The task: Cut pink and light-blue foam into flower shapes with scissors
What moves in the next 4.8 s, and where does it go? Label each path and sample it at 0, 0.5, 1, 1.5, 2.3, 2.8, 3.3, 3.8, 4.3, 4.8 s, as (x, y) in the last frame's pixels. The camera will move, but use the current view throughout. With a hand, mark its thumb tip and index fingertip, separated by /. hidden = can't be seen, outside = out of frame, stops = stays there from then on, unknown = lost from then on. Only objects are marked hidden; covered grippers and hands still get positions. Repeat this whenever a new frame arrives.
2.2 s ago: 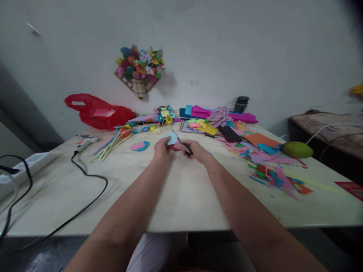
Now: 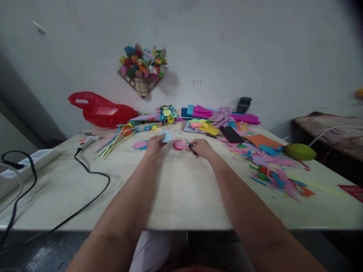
black-handled scissors: (189, 146) (188, 155) stops
light-blue foam flower: (166, 138) (176, 141) (182, 146) (183, 146) (183, 146) (183, 145) (184, 146) (184, 143) (183, 145) (183, 142)
left hand: (166, 134)/(161, 137) (177, 138)/(171, 142) (185, 143)/(178, 146) (186, 144)/(180, 148) (186, 145)/(180, 148) (186, 145)/(180, 148) (186, 146)/(181, 147) (187, 144)/(182, 145) (185, 140)/(181, 145) (187, 143)/(183, 144)
right hand: (183, 149)/(189, 149) (185, 144)/(186, 147) (182, 145)/(187, 148) (185, 144)/(188, 147) (185, 145)/(188, 146) (185, 145)/(188, 146) (184, 145)/(188, 147) (187, 135)/(186, 146) (185, 143)/(189, 147) (185, 141)/(188, 146)

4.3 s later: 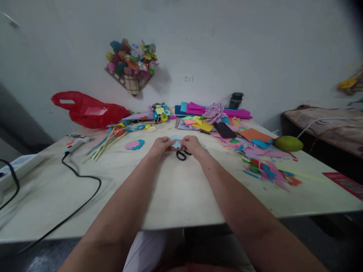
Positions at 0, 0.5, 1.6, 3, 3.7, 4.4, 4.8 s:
black-handled scissors: (182, 153) (182, 153) (180, 150) (181, 143) stops
light-blue foam flower: (176, 143) (176, 140) (165, 136) stops
left hand: (178, 138)/(175, 143) (180, 141)/(176, 142) (168, 135)/(166, 138) stops
right hand: (178, 141)/(182, 144) (178, 139)/(182, 144) (184, 153)/(180, 148) (178, 145)/(180, 149) stops

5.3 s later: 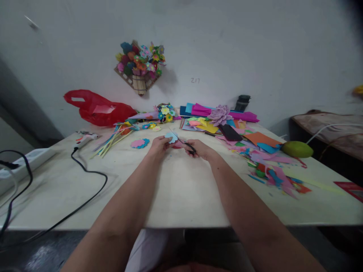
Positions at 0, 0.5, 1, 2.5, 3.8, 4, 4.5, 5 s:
black-handled scissors: (184, 144) (185, 144) (185, 144) (180, 140) (178, 140) (184, 140) (188, 138) (191, 137)
light-blue foam flower: (171, 138) (171, 138) (171, 137) (173, 134) (172, 134) (172, 133) (177, 137) (183, 145)
left hand: (172, 138)/(172, 137) (172, 139)/(171, 138) (173, 138)/(172, 136) (174, 135)/(172, 138) (175, 136)/(174, 141) (175, 135)/(172, 137) (178, 137)/(176, 138) (183, 146)/(183, 145)
right hand: (182, 146)/(183, 150) (182, 146)/(185, 150) (182, 146)/(184, 149) (176, 137)/(178, 143) (173, 139)/(174, 144) (179, 136)/(180, 140) (184, 138)/(186, 142) (183, 140)/(187, 135)

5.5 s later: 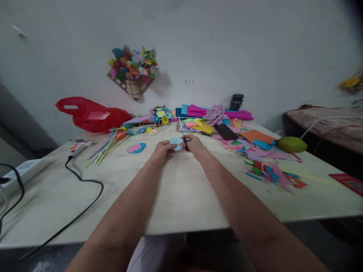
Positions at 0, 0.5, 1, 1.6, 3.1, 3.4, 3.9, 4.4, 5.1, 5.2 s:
black-handled scissors: (184, 138) (182, 142) (177, 145) stops
light-blue foam flower: (176, 144) (166, 137) stops
left hand: (177, 145)/(174, 145) (169, 138)/(165, 140) (166, 138)/(163, 139) (166, 138)/(165, 138) stops
right hand: (177, 142)/(182, 138) (177, 141)/(179, 145) (173, 146)/(176, 152) (170, 147)/(170, 149) (170, 146)/(171, 150) (171, 146)/(171, 150) (172, 147)/(172, 149) stops

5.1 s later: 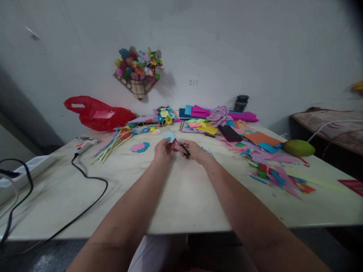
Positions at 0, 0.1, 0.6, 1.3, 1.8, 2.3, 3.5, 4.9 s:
black-handled scissors: (180, 145) (181, 145) (181, 143) (180, 142) (180, 142) (187, 141) (188, 141) (180, 145)
left hand: (169, 139)/(168, 137) (170, 139)/(169, 137) (173, 140)/(171, 139) (174, 140)/(173, 140) (175, 139)/(174, 141) (175, 140)/(173, 140) (177, 140)/(171, 141) (170, 139)/(168, 138)
right hand: (175, 145)/(175, 147) (176, 145)/(176, 147) (175, 144)/(177, 146) (175, 143)/(176, 144) (174, 145)/(175, 143) (179, 141)/(184, 139) (181, 143)/(183, 139) (175, 146)/(175, 150)

